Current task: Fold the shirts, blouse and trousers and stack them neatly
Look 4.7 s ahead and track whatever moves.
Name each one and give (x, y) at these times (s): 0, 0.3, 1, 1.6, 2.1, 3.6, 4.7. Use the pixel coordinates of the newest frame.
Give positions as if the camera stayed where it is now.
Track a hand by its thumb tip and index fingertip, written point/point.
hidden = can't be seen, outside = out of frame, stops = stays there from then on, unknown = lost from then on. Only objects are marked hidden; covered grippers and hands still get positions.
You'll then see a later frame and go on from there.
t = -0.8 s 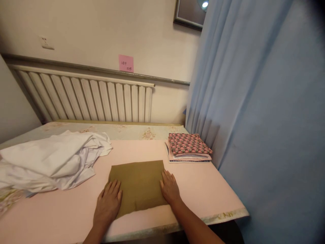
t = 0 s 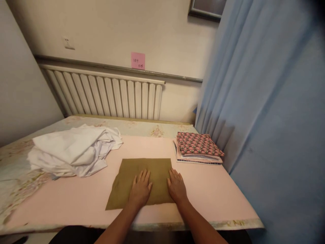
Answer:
folded olive green garment: (144, 181) (144, 181) (144, 181) (144, 181) (144, 181) (143, 180) (199, 136)
left hand: (150, 182)/(150, 171) (150, 184)/(147, 172) (135, 188)/(134, 178) stops
right hand: (170, 179)/(169, 170) (170, 179)/(169, 171) (171, 179)/(170, 172) (137, 198)/(136, 185) (145, 189)/(144, 178) (163, 172)/(162, 171) (216, 133)/(216, 131)

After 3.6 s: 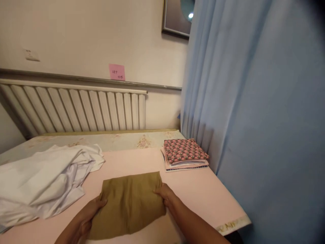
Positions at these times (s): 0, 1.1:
folded olive green garment: (130, 203) (186, 142)
right hand: (152, 189)/(152, 187) (201, 138)/(201, 136)

